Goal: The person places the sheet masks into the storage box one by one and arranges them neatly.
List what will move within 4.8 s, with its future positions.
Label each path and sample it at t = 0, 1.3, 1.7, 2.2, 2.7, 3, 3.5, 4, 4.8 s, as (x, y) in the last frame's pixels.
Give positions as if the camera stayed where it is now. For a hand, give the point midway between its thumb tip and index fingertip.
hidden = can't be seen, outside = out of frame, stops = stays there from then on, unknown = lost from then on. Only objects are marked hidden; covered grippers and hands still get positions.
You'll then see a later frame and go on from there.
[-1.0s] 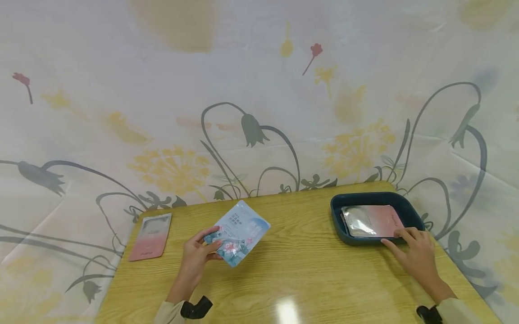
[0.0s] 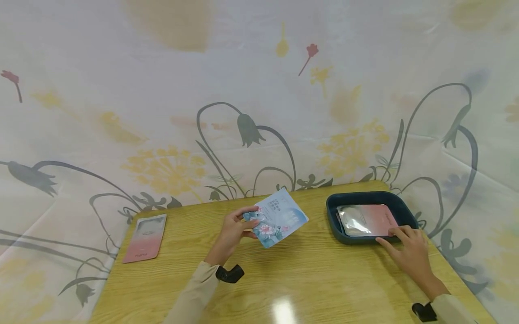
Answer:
blue floral sheet mask packet: (275, 218) (327, 210) (348, 212) (363, 218) (367, 220) (370, 220) (371, 220) (370, 220) (367, 220)
left hand: (261, 213) (314, 203) (336, 203) (356, 206) (353, 214) (354, 218) (354, 218) (349, 216) (291, 220)

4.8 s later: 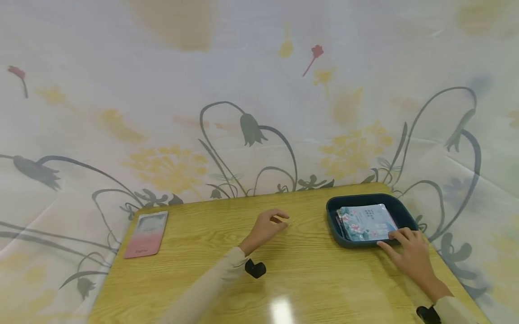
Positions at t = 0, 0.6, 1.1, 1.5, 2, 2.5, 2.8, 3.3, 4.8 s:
pink and silver sheet mask packet: (147, 234) (147, 234) (147, 234) (147, 234) (147, 234) (147, 234) (147, 234) (148, 233) (188, 228)
left hand: (291, 221) (253, 219) (219, 218) (184, 223) (152, 240) (140, 249) (143, 246) (143, 248) (172, 232)

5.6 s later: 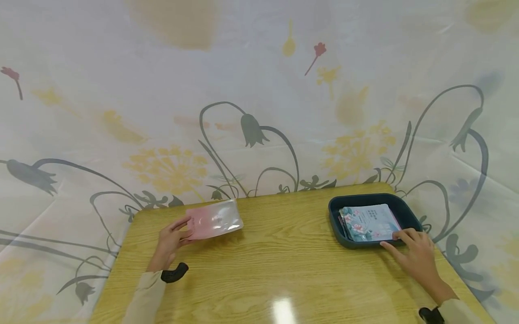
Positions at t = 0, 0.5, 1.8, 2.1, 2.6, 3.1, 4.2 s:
pink and silver sheet mask packet: (214, 221) (234, 217) (282, 209) (292, 211) (311, 212) (326, 210) (357, 211)
left hand: (194, 223) (213, 219) (259, 209) (269, 210) (287, 208) (303, 206) (339, 209)

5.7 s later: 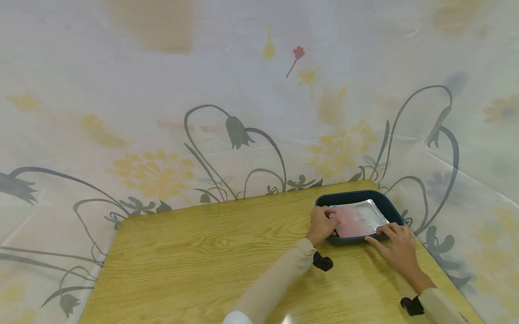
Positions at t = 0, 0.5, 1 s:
left hand: (340, 216) (318, 215) unknown

